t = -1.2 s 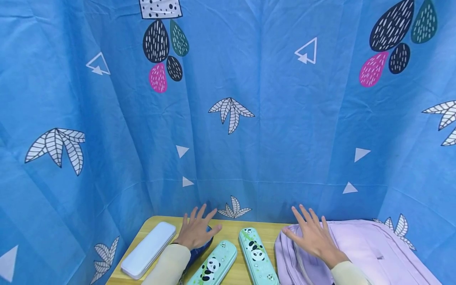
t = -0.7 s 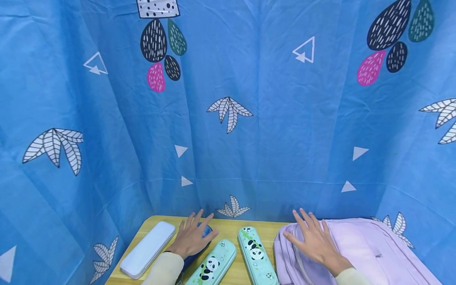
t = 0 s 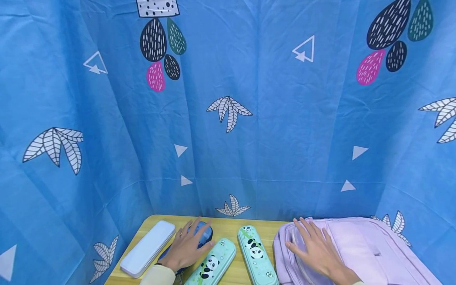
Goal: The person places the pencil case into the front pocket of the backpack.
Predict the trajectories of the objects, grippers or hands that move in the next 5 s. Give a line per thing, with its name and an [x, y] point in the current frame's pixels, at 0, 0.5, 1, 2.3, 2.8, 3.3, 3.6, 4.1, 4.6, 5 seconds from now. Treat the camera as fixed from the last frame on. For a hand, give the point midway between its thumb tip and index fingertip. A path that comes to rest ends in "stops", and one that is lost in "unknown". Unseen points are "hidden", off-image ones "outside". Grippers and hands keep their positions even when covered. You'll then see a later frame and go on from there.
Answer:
left hand: [215, 230] [214, 239] [214, 248] [216, 270] [217, 276] stops
right hand: [291, 230] [292, 239] [292, 249] [290, 260] [292, 260] [295, 260] [296, 259] [298, 259] stops

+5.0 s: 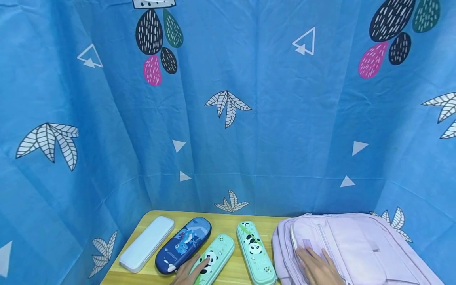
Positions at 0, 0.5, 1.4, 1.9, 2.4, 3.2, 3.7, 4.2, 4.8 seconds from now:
left hand: [215, 272] [216, 272] [216, 271] [213, 273] [211, 275] [212, 276] [211, 275] [208, 275] [205, 267]
right hand: [300, 255] [300, 255] [302, 253] [305, 252] [314, 246] [333, 245] [337, 247] [336, 244] [339, 242]

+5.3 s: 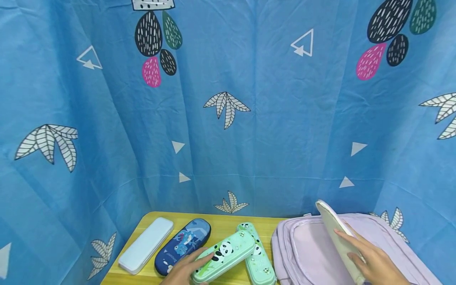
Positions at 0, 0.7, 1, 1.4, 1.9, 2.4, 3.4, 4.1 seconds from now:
mint green panda pencil case: [222, 256] [257, 258] [266, 259] [278, 259] [290, 264] [300, 267] [314, 270] [322, 271]
left hand: [217, 265] [244, 264] [254, 264] [264, 264] [275, 268] [285, 271] [297, 273] [306, 273]

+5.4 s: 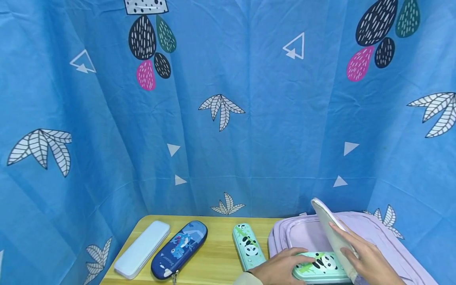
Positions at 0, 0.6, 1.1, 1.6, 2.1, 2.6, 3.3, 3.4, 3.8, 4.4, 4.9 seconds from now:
left hand: [312, 270] [307, 267] [299, 266] [300, 265] [303, 264] [309, 264] [316, 263] [318, 264] [323, 265] [328, 265] [323, 260]

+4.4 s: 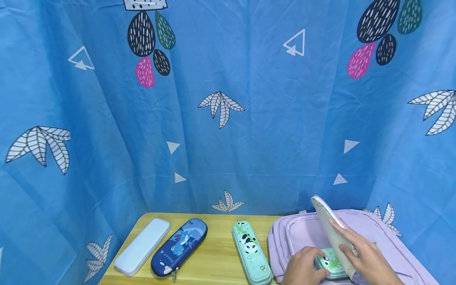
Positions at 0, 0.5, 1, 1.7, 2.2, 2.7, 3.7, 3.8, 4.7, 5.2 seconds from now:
mint green panda pencil case: [335, 263] [327, 267] stops
mint green panda pencil case: [252, 252] [252, 252] [252, 252] [252, 252] [252, 252] [252, 252] [243, 251] [242, 251] [229, 247] [225, 246]
lilac backpack: [348, 249] [349, 249] [348, 249] [349, 249] [348, 249] [348, 249] [348, 250] [348, 250] [343, 249] [334, 250]
left hand: [327, 263] [322, 257] [303, 252] [280, 254] [275, 261] [269, 264] [249, 265] [248, 266] [229, 261] [229, 259]
right hand: [334, 232] [334, 233] [333, 233] [333, 232] [333, 233] [332, 233] [332, 233] [332, 233] [325, 233] [317, 234]

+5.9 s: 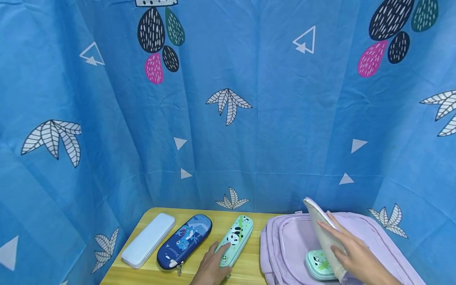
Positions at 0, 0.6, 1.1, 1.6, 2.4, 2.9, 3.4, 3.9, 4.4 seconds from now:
mint green panda pencil case: [234, 241] [235, 241] [234, 241] [234, 239] [243, 237] [260, 241] [270, 243] [276, 243] [281, 244]
lilac backpack: [338, 250] [338, 250] [339, 250] [338, 250] [330, 251] [328, 252] [323, 252] [318, 252] [317, 252]
left hand: [232, 255] [232, 254] [230, 252] [228, 249] [235, 247] [248, 248] [257, 249] [261, 249] [268, 249]
right hand: [324, 234] [322, 233] [322, 231] [319, 230] [313, 232] [311, 233] [306, 233] [301, 235] [298, 236]

